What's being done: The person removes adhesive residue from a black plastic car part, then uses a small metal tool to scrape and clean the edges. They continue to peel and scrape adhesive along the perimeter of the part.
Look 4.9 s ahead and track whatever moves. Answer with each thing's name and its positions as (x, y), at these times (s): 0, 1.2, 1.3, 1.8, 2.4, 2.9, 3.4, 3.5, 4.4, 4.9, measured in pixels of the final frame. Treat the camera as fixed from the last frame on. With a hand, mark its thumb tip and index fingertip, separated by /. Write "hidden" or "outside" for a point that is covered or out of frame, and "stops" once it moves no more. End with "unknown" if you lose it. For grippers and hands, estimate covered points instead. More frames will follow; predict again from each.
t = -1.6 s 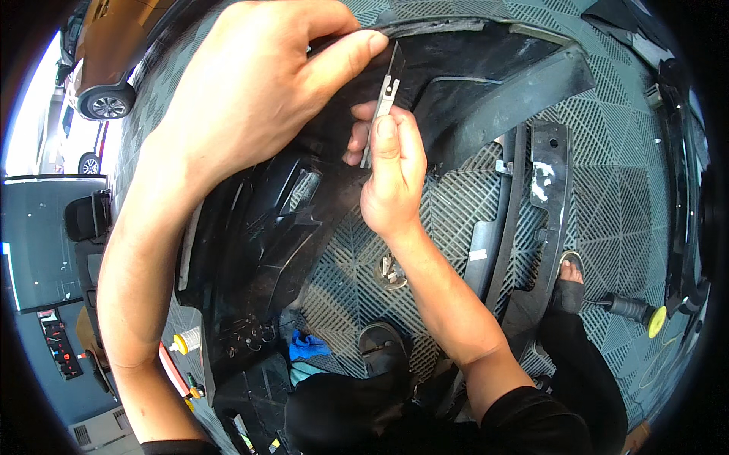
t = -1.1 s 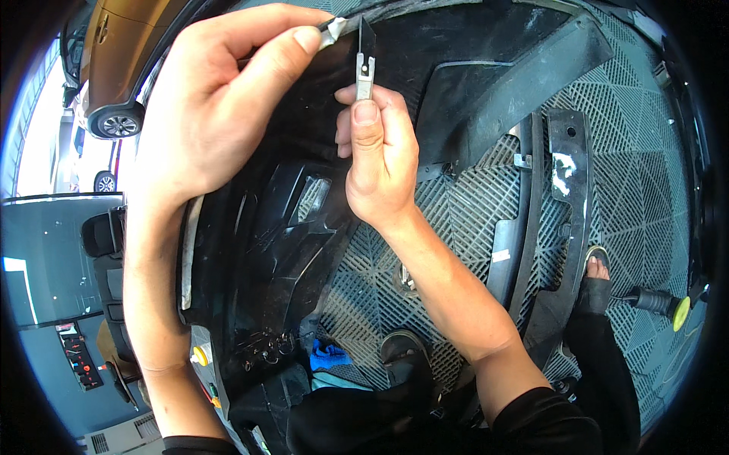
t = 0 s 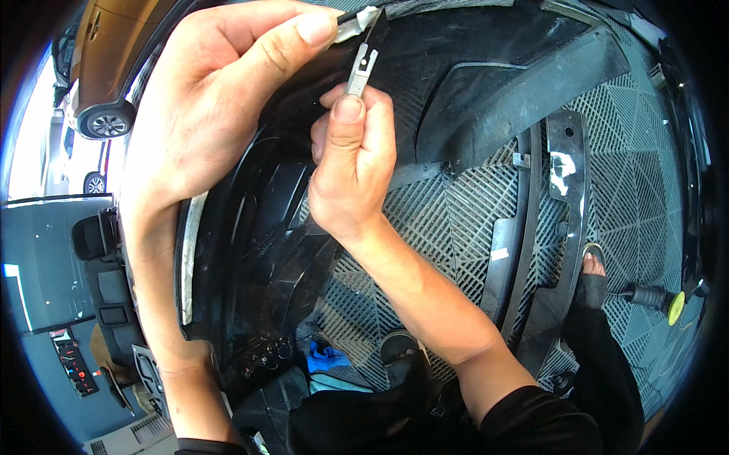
metal utility knife: (361, 72) (346, 78) (343, 78) (338, 79) (330, 86) (317, 94) (328, 106) (336, 109) (360, 72) (360, 65)
black plastic car bumper: (296, 171) (275, 182) (274, 183) (265, 189) (259, 193) (256, 196) (289, 185) (293, 186) (280, 190) (277, 190)
grey-white adhesive strip: (355, 24) (363, 25) (361, 25) (362, 25) (358, 30) (341, 31) (353, 23) (344, 26) (326, 42) (324, 40)
left hand: (321, 30)/(335, 35) (317, 10)/(332, 35) outside/(329, 32) outside/(334, 34) outside/(338, 25) outside/(336, 24) (318, 40)/(315, 24) (319, 39)/(310, 21) (291, 53)/(285, 37) (288, 51)/(282, 35)
right hand: (345, 101)/(328, 101) (327, 109)/(312, 113) (326, 108)/(311, 112) (320, 111)/(307, 115) (310, 116)/(299, 122) (297, 122)/(292, 128) (307, 131)/(316, 117) (323, 133)/(329, 120) (351, 99)/(319, 113) (341, 89)/(319, 109)

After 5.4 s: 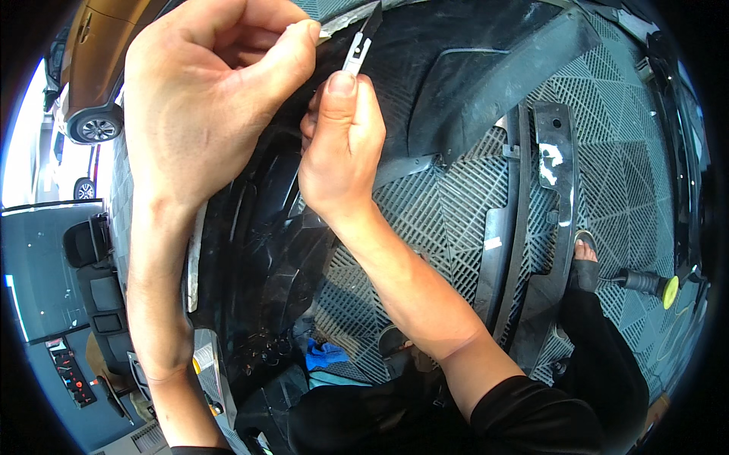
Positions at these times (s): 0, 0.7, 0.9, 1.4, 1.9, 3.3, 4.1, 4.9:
metal utility knife: (357, 56) (355, 71) (353, 63) (355, 54) (357, 63) (351, 61) (343, 61) (323, 69)
grey-white adhesive strip: (329, 30) (325, 28) (329, 31) (328, 30) (338, 33) (325, 34) (324, 31) (307, 34)
right hand: (341, 74)/(317, 106) (343, 94)/(318, 113) (348, 86)/(319, 108) (345, 77)/(320, 100) (343, 80)/(315, 109) (337, 82)/(314, 101) (329, 80)/(310, 112) (305, 88)/(296, 116)

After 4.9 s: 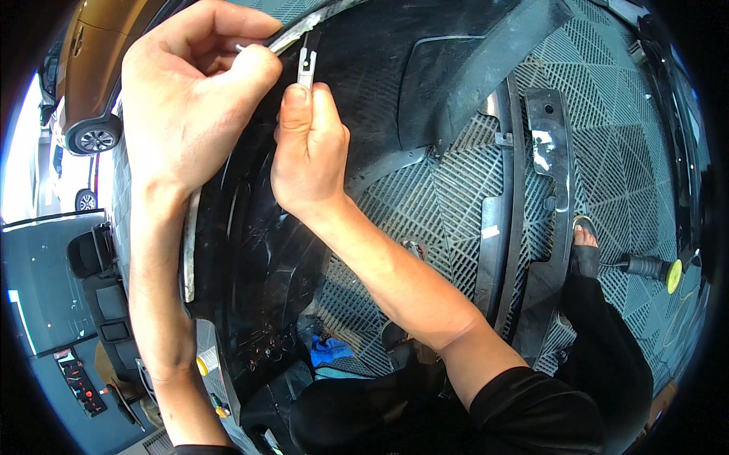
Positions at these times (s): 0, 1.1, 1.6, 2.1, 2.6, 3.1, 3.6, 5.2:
metal utility knife: (306, 69) (327, 68) (324, 65) (314, 86) (328, 64) (345, 67) (329, 62) (333, 65)
black plastic car bumper: (265, 171) (281, 167) (272, 169) (272, 170) stops
grey-white adhesive strip: (287, 38) (322, 20) (321, 19) (317, 27) (321, 23) (324, 23) (321, 21) (330, 18)
left hand: (247, 50)/(261, 34) (302, 33)/(287, 28) (300, 30)/(290, 27) (298, 32)/(288, 27) (302, 32)/(289, 28) (318, 37)/(297, 39) (301, 31)/(292, 29) (317, 31)/(297, 33)
right hand: (290, 88)/(284, 115) (315, 91)/(302, 109) (308, 84)/(296, 109) (306, 104)/(291, 125) (316, 87)/(300, 106) (331, 91)/(312, 109) (315, 85)/(302, 105) (321, 84)/(304, 104)

